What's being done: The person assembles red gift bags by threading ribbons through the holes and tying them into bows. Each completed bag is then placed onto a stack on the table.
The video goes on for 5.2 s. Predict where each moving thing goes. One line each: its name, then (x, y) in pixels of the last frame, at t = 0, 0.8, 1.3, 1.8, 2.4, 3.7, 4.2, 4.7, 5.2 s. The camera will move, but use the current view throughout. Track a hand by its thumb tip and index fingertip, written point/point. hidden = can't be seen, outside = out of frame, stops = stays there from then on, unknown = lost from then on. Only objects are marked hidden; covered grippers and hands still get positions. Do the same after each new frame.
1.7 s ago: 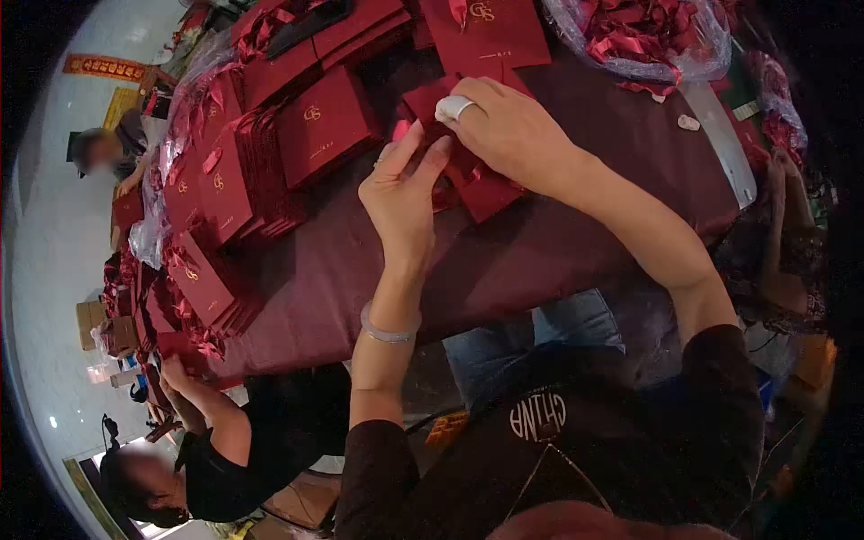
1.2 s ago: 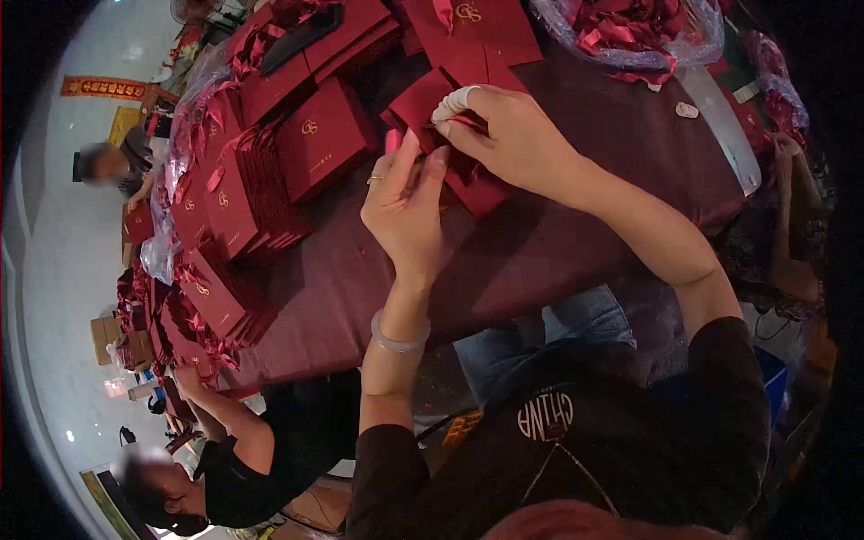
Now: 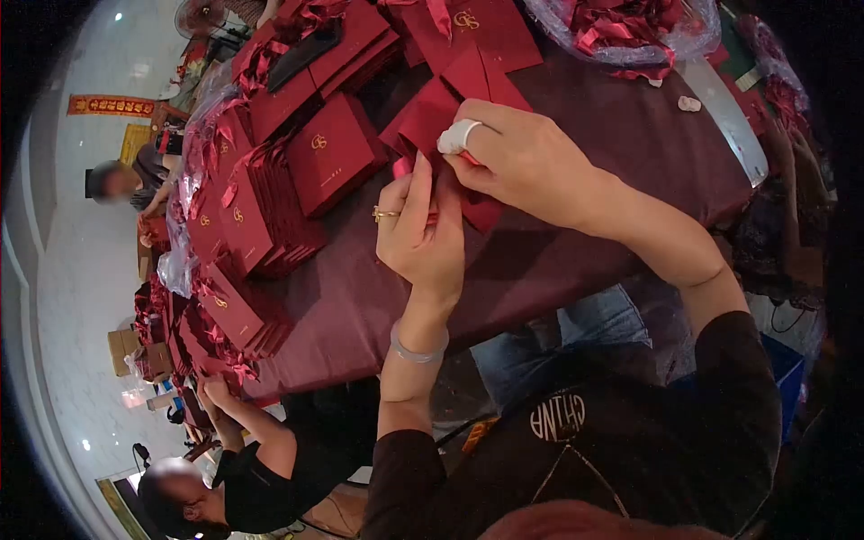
red gift bag with gold logo: (445, 128) (447, 149) (474, 149) (487, 206) (493, 197) (448, 215) (480, 41) (480, 48) outside
red gift bag with gold logo: (329, 151) (329, 151) (329, 151) (329, 151) (329, 151) (329, 151) (329, 151) (329, 145) (309, 169)
red satin ribbon: (404, 167) (455, 146) (499, 162) (499, 191) (405, 197) (351, 188) (372, 100) (399, 17) outside
left hand: (439, 180)/(423, 152) (419, 175)/(412, 146) (429, 181)/(422, 172) (429, 225)/(418, 220) (339, 248)/(337, 242) (379, 230)/(383, 228) (362, 15)/(315, 11) (369, 166)/(319, 145) (335, 182)/(318, 148)
right hand: (460, 159)/(460, 144) (447, 152)/(450, 125) (462, 120)/(452, 93) (463, 132)/(450, 120) (462, 128)/(454, 120) (440, 132)/(442, 82) (481, 77)/(506, 8) (481, 114)/(480, 37) (512, 11)/outside

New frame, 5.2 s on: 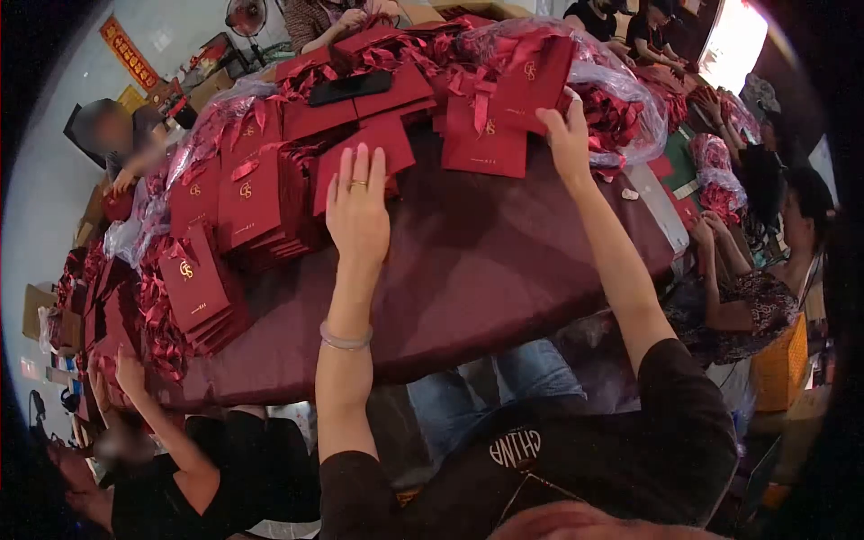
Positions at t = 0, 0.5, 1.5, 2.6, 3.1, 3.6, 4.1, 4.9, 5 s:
red gift bag with gold logo: (531, 84) (492, 140) stops
red gift bag with gold logo: (365, 162) (457, 223) (461, 239) (493, 236) (503, 235) (497, 227) (494, 220) (491, 210) (491, 209)
red satin ribbon: hidden hidden hidden hidden (598, 106) (662, 103) (571, 226) stops
red satin ribbon: (513, 57) (476, 102) stops
left hand: (376, 183)/(377, 150) (483, 265)/(482, 238) (438, 233)/(417, 195) (462, 239)/(427, 234) (463, 248)/(447, 245) (457, 238)/(445, 235) (453, 244)/(445, 230) (452, 242)/(444, 214) (450, 241)/(443, 213)
right hand: (538, 109)/(548, 98) (518, 162)/(538, 119) (517, 168)/(503, 150) (595, 117)/(604, 115) (593, 99)/(596, 97) (665, 62)/(665, 45) (476, 226)/(466, 215) (460, 224)/(454, 218) (464, 225)/(456, 218)

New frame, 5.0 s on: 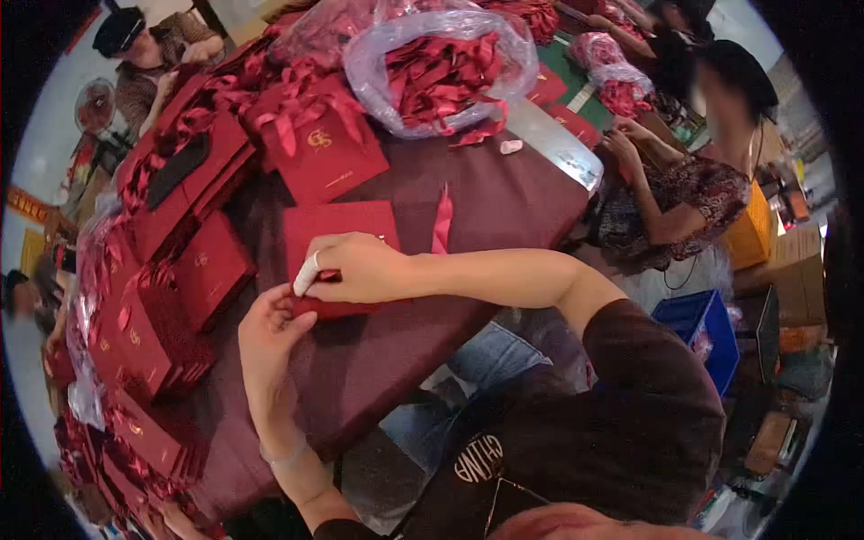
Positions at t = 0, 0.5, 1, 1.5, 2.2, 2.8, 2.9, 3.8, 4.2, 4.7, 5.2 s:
red gift bag with gold logo: (342, 254) (331, 251) (330, 258) (324, 266) (327, 260) (327, 265) (325, 264) (332, 255) (341, 267) stops
red satin ribbon: (441, 227) (438, 224) (435, 227) (412, 243) (416, 240) (420, 238) (420, 240) (423, 235) (428, 230) (428, 228) (435, 223)
left hand: (312, 314)/(294, 285) (305, 318)/(287, 280) (303, 318)/(289, 283) (293, 312)/(284, 282) (295, 307)/(292, 289) (295, 309)/(290, 283) (297, 313)/(290, 285) (307, 315)/(300, 290) stops
right hand: (316, 293)/(306, 289) (315, 293)/(302, 288) (308, 287)/(301, 276) (315, 271)/(306, 262) (313, 268)/(301, 254) (316, 269)/(304, 262) (315, 271)/(304, 264) (322, 284)/(309, 279) (322, 289)/(312, 284) (314, 283)/(305, 279) (314, 283)/(305, 279)

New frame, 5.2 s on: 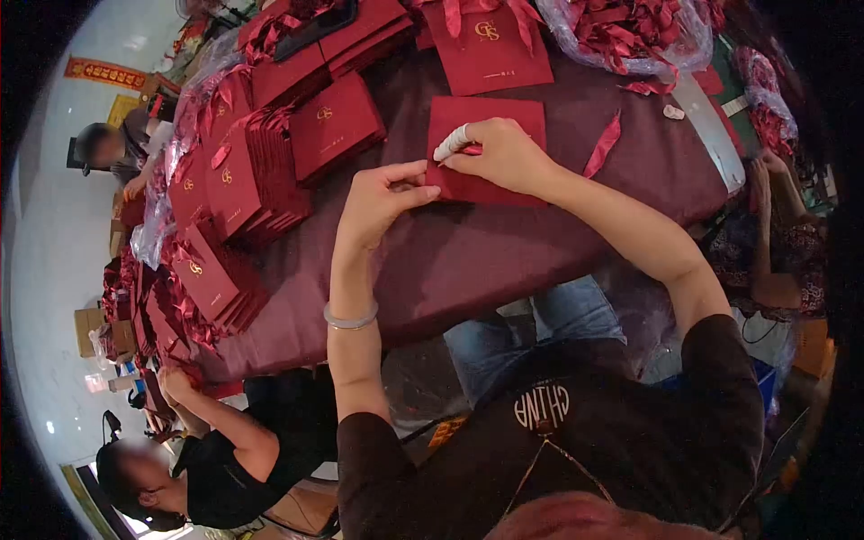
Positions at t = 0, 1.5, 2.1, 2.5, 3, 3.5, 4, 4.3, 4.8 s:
red gift bag with gold logo: (487, 151) (495, 159) (493, 161) (493, 164) (481, 166) (457, 172) (453, 185) stops
red satin ribbon: (602, 146) (535, 172) (460, 191) (487, 194) (492, 202) (462, 152) (484, 148) (454, 173) (454, 173)
left hand: (436, 194)/(431, 166) (440, 201)/(441, 187) (387, 229)/(387, 220) (380, 142)/(369, 144) (441, 167)/(409, 154) (425, 171)/(402, 154) (433, 168)/(407, 151) (438, 174)/(410, 151) (438, 176)/(412, 155)
right hand: (453, 162)/(443, 155) (461, 148)/(449, 161) (476, 191)/(450, 175) (474, 144)/(449, 139) (575, 154)/(563, 131) (542, 66)/(524, 54) outside (576, 50)/(568, 56) (544, 72)/(533, 72)

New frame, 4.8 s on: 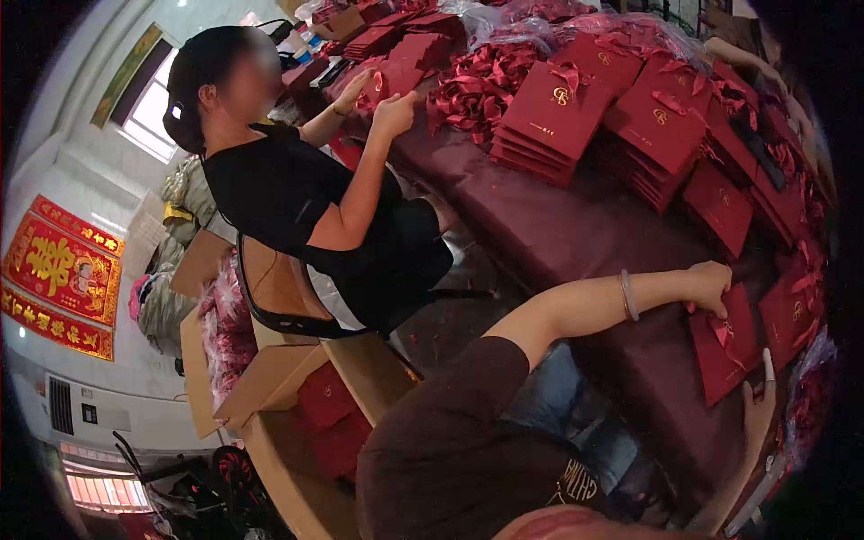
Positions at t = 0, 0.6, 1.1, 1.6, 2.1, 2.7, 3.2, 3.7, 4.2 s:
red gift bag with gold logo: (724, 342) (725, 346) (724, 342) (722, 344) (725, 343) (722, 342) (725, 347) (722, 373) (720, 371)
red satin ribbon: (725, 337) (735, 349) (736, 345) (733, 341) (740, 342) (734, 348) (735, 361) (716, 366) (714, 364)
left hand: (719, 323)/(719, 291) (723, 325)/(721, 292) (723, 315)/(723, 289) (719, 319)/(718, 292) (720, 318)/(715, 293) (717, 318)/(714, 293) (725, 318)/(721, 298) (731, 338)/(731, 322) (730, 337)/(728, 319)
right hand: (789, 371)/(785, 362) (781, 354)/(780, 341) (800, 364)/(801, 347) (788, 346)/(790, 325) (793, 356)/(796, 332) (789, 356)/(792, 336) (774, 341)/(775, 322) (742, 341)/(746, 329) (745, 339)/(747, 331)

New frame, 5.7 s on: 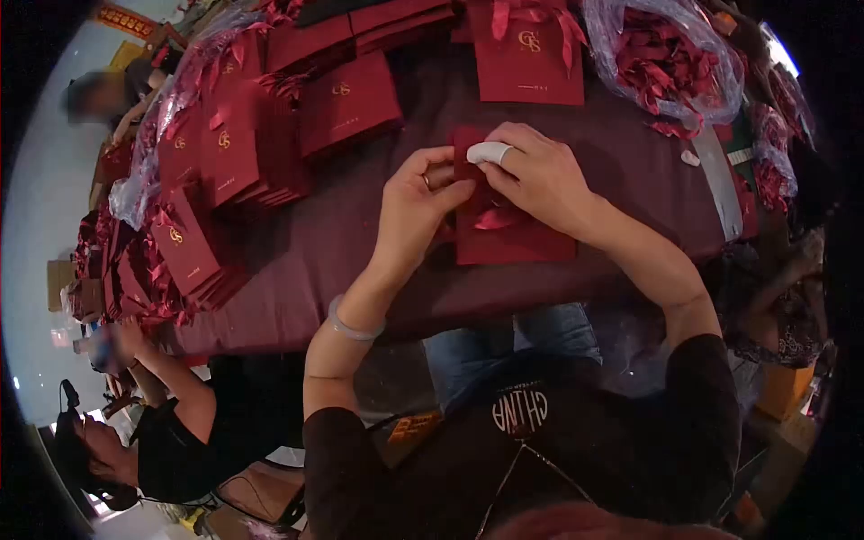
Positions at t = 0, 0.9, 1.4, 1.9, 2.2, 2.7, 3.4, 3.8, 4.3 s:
red gift bag with gold logo: (513, 200) (520, 197) (516, 186) (510, 174) (512, 175) (514, 199) (515, 206) stops
red satin ribbon: (495, 217) (504, 216) (490, 208) (507, 199) stops
left hand: (473, 186)/(465, 153) (473, 191)/(458, 146) (466, 184)/(452, 140) (450, 168)/(447, 138) (464, 172)/(453, 135) (475, 183)/(459, 144) (472, 186)/(460, 155) stops
right hand: (487, 167)/(483, 154) (494, 163)/(490, 150) (493, 180)/(495, 169) (503, 137)/(497, 126) (495, 143)/(492, 132) (506, 130)/(497, 120) (504, 144)/(475, 130) (494, 142)/(476, 126) (494, 142)/(481, 130)

